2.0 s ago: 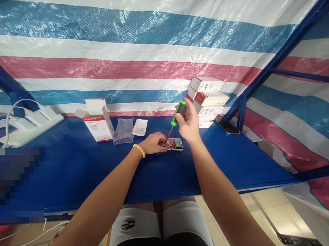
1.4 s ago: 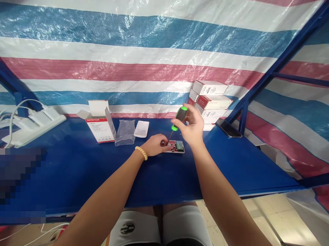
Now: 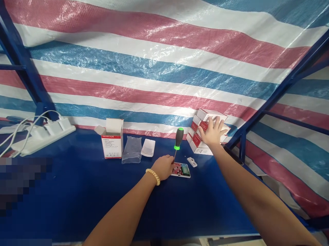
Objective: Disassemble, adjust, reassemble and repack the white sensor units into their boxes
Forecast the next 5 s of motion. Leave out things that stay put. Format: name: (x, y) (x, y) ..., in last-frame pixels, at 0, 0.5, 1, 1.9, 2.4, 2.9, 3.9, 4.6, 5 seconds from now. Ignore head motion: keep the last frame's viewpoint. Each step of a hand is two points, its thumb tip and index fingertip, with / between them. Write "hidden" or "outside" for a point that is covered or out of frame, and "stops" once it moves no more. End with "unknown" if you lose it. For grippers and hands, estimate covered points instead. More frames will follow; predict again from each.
green and black screwdriver: (178, 142) (178, 143) (184, 147) (183, 151) (187, 153) (232, 170) (227, 180) stops
left hand: (174, 164)/(173, 166) (173, 163)/(173, 166) (175, 164)/(173, 167) (175, 172)/(172, 170) (174, 168)/(172, 169) (172, 159)/(173, 161) (174, 159)/(174, 156) (175, 179)/(174, 160) (174, 178)/(174, 161)
right hand: (199, 126)/(210, 116) (200, 128)/(213, 118) (181, 135)/(182, 132) (183, 145)/(182, 140) (183, 143)/(184, 141) (232, 166)/(237, 169) (172, 157)/(172, 161) (185, 155)/(183, 155) (185, 154)/(184, 154)

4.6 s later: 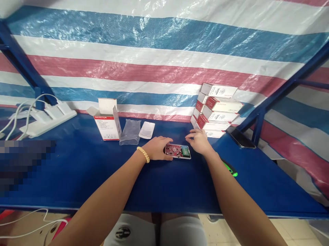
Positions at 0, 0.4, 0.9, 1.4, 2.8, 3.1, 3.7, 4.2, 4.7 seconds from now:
red circuit board: (177, 151) (177, 150) (172, 147) (174, 138) (173, 148) stops
white sensor base shell: (178, 155) (178, 155) (172, 152) (173, 142) (174, 153) (174, 154) stops
left hand: (173, 160)/(174, 142) (173, 159)/(173, 143) (166, 155)/(172, 141) (166, 143)/(167, 129) (172, 158)/(173, 144) (171, 158)/(173, 145) (170, 159)/(175, 145) (170, 161)/(176, 145) (171, 161)/(173, 149)
right hand: (187, 137)/(185, 138) (187, 137)/(186, 136) (172, 157)/(170, 144) (169, 145)/(173, 130) (179, 157)/(178, 146) (178, 158)/(180, 147) (179, 160)/(182, 149) (181, 159)/(182, 149) (183, 154)/(183, 145)

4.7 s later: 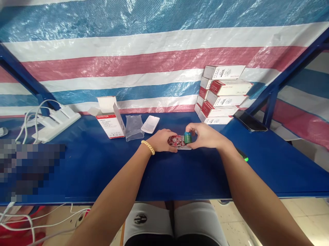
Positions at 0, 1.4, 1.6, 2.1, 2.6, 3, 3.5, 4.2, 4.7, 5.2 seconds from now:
red circuit board: (180, 139) (191, 132) (193, 132) (182, 133) (181, 129) (185, 126) (186, 126) (182, 130) (179, 129) (183, 130)
white sensor base shell: (181, 146) (178, 139) stops
left hand: (177, 152)/(178, 140) (183, 149)/(181, 133) (187, 141)/(187, 139) (169, 129)/(176, 131) (173, 127)/(174, 126) (175, 131)/(179, 133) (172, 130)/(178, 130) (173, 130)/(171, 126) (171, 121)/(169, 124) (162, 121)/(160, 128)
right hand: (189, 145)/(188, 136) (194, 120)/(203, 118) (198, 118)/(206, 116) (183, 131)/(191, 126) (188, 126)/(192, 123) (197, 127)/(202, 118) (204, 126)/(206, 118) (186, 121)/(192, 123) (181, 128)/(187, 124) (184, 127)/(185, 123)

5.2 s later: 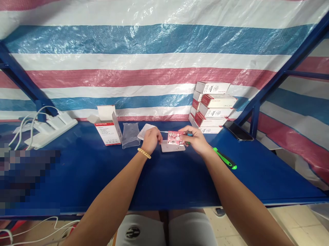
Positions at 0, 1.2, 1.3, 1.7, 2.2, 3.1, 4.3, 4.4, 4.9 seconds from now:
red circuit board: (177, 138) (175, 137) (175, 137) (176, 138) (175, 143) (172, 137) (167, 137) (167, 137) (170, 135)
white sensor base shell: (173, 147) (173, 147) (173, 147) (173, 147) (168, 146) (166, 136) (163, 136) (163, 136) (168, 137)
left hand: (158, 129)/(156, 136) (168, 136)/(166, 131) (167, 136)/(165, 129) (164, 138)/(164, 130) (166, 154)/(169, 137) (170, 143)/(166, 129) (167, 138)/(164, 130) stops
right hand: (179, 136)/(179, 132) (175, 135)/(176, 131) (175, 134)/(175, 131) (175, 143)/(176, 136) (177, 148)/(176, 140) (172, 143)/(178, 139) (172, 142)/(176, 141) (173, 143)/(175, 140) (174, 136)/(180, 136)

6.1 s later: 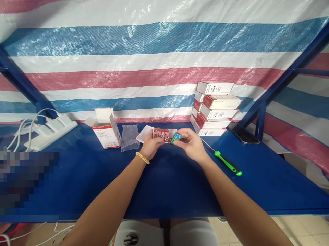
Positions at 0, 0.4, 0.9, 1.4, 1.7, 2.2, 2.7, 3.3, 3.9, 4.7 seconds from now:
red circuit board: (166, 136) (165, 139) (164, 138) (165, 138) (167, 137) (165, 137) (168, 136) (167, 137) (170, 142) (170, 149)
white sensor base shell: (166, 135) (165, 138) (164, 139) (165, 140) (167, 139) (166, 137) (167, 137) (167, 139) (170, 146) (169, 153)
left hand: (166, 138)/(162, 130) (169, 137)/(166, 135) (166, 136)/(162, 134) (168, 137)/(165, 134) (168, 137)/(164, 131) (167, 137)/(161, 130) (169, 138)/(165, 132) (169, 135)/(162, 131) (165, 138)/(164, 137) (167, 146)/(165, 143)
right hand: (173, 142)/(177, 132) (171, 144)/(173, 136) (173, 140)/(176, 136) (174, 138)/(175, 135) (174, 138)/(176, 130) (174, 136)/(176, 130) (174, 137)/(176, 135) (173, 136)/(177, 129) (173, 139)/(175, 138) (172, 158)/(170, 148)

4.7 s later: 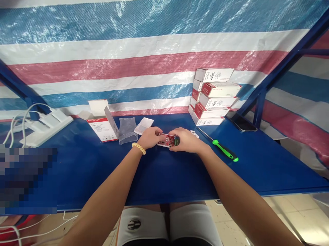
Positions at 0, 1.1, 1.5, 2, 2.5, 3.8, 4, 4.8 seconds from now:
green and black screwdriver: (220, 146) (220, 146) (220, 146) (220, 146) (220, 146) (218, 142) (218, 141) (186, 134)
white sensor cover: (143, 126) (157, 121) (166, 126) (165, 139) (147, 152) (144, 155) stops
left hand: (166, 136)/(164, 134) (155, 131)/(152, 118) (163, 121)/(164, 128) (163, 126)/(161, 134) (154, 140)/(146, 143) (158, 127)/(161, 128) (157, 126)/(160, 121) (166, 128)/(164, 125)
right hand: (171, 149)/(168, 138) (172, 134)/(173, 119) (170, 135)/(170, 117) (177, 133)/(173, 126) (184, 127)/(182, 127) unknown

